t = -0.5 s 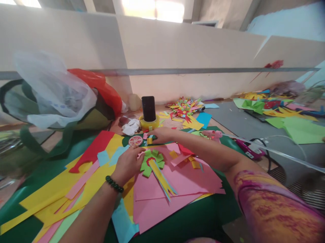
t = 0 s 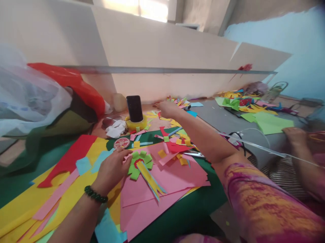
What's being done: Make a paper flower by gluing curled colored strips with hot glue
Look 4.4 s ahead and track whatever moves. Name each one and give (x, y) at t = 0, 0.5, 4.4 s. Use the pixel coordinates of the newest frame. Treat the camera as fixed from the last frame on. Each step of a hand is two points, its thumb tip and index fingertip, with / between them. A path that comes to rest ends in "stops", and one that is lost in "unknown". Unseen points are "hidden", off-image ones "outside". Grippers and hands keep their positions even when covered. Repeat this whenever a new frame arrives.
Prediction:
left hand: (132, 154)/(133, 153) (130, 154)/(133, 155) (139, 157)/(138, 156)
right hand: (163, 113)/(157, 110) (156, 133)/(157, 129) unknown

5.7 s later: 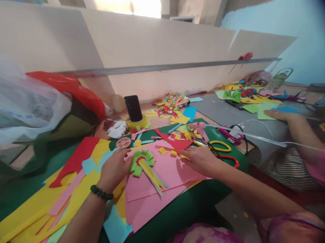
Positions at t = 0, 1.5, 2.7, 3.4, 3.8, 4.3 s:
left hand: (131, 156)/(131, 153) (133, 161)/(131, 164) stops
right hand: (183, 161)/(181, 160) (150, 130)/(150, 131) (178, 131)/(175, 129) (172, 125)/(171, 125) (186, 140)/(183, 139) (174, 134)/(171, 132)

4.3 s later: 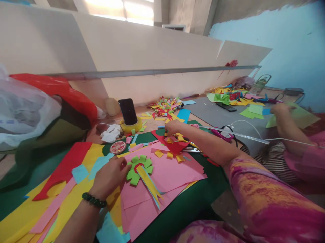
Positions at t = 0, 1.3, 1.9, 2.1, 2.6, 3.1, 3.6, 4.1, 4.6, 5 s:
pink paper strips: hidden hidden hidden hidden hidden hidden hidden (187, 149) (169, 159) (136, 161)
left hand: (129, 163)/(125, 169) (129, 165)/(126, 168) (128, 164)/(126, 166) (128, 165)/(127, 168) (129, 166)/(126, 169) (129, 166)/(126, 169) (131, 163)/(128, 166) (131, 162)/(129, 165) (141, 159)/(141, 153) (134, 157)/(131, 161)
right hand: (169, 135)/(166, 132) (153, 134)/(152, 133) (153, 145)/(150, 141) (146, 139)/(150, 138) (131, 140)/(133, 141) (133, 133)/(137, 135) (163, 151)/(159, 147) (176, 134)/(173, 132) (160, 138)/(155, 132) (140, 146)/(134, 146)

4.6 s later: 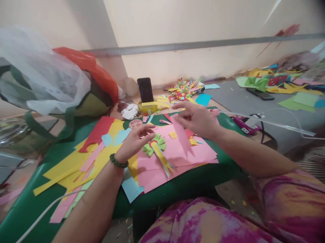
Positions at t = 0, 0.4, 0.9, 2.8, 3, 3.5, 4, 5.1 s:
pink paper strips: (182, 137) (152, 134) (137, 134) (135, 144) (133, 143) (140, 144) hidden hidden
pink hot glue gun: (214, 114) (214, 114) (214, 114) (213, 117) (213, 115) (227, 108) (176, 144) (170, 141)
left hand: (156, 133)/(156, 129) (150, 131)/(147, 135) (139, 127)/(143, 128) (139, 138)/(138, 133) (138, 138)/(137, 134) (150, 138)/(140, 138) (153, 144)/(145, 139) (153, 144)/(146, 139)
right hand: (175, 116)/(171, 110) (156, 122)/(151, 121) (162, 156)/(158, 156) (207, 123)/(211, 123) (211, 123)/(213, 124) (215, 115)/(220, 120) (172, 152)/(174, 153) (167, 149)/(179, 152)

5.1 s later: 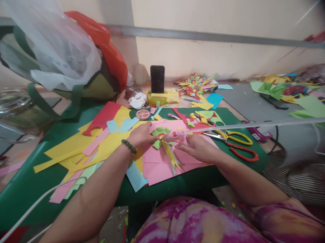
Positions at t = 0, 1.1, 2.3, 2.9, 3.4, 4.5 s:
pink hot glue gun: (179, 136) (181, 136) (184, 140) (186, 142) (186, 146) (235, 116)
left hand: (159, 137)/(152, 131) (158, 137)/(153, 131) (158, 137)/(153, 130) (158, 137)/(153, 129) (158, 137)/(152, 129) (155, 119)/(148, 118)
right hand: (176, 144)/(188, 148) (177, 143)/(191, 147) (180, 147)/(194, 151) (181, 148)/(195, 155) (184, 155)/(199, 162) (228, 124)/(235, 132)

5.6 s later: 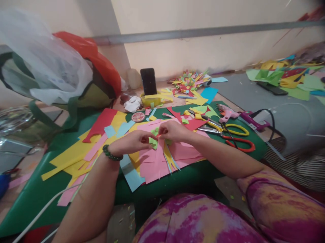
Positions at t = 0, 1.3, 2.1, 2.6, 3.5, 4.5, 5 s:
left hand: (153, 147)/(158, 142) (154, 145)/(161, 143) (153, 146)/(160, 146) (154, 146)/(160, 146) (156, 146)/(161, 145) (150, 145)/(159, 145) (147, 145)/(159, 147)
right hand: (160, 138)/(160, 136) (161, 137)/(160, 136) (161, 137)/(160, 136) (161, 137)/(160, 137) (165, 139)/(160, 142) (167, 140)/(161, 144) (164, 142)/(160, 145)

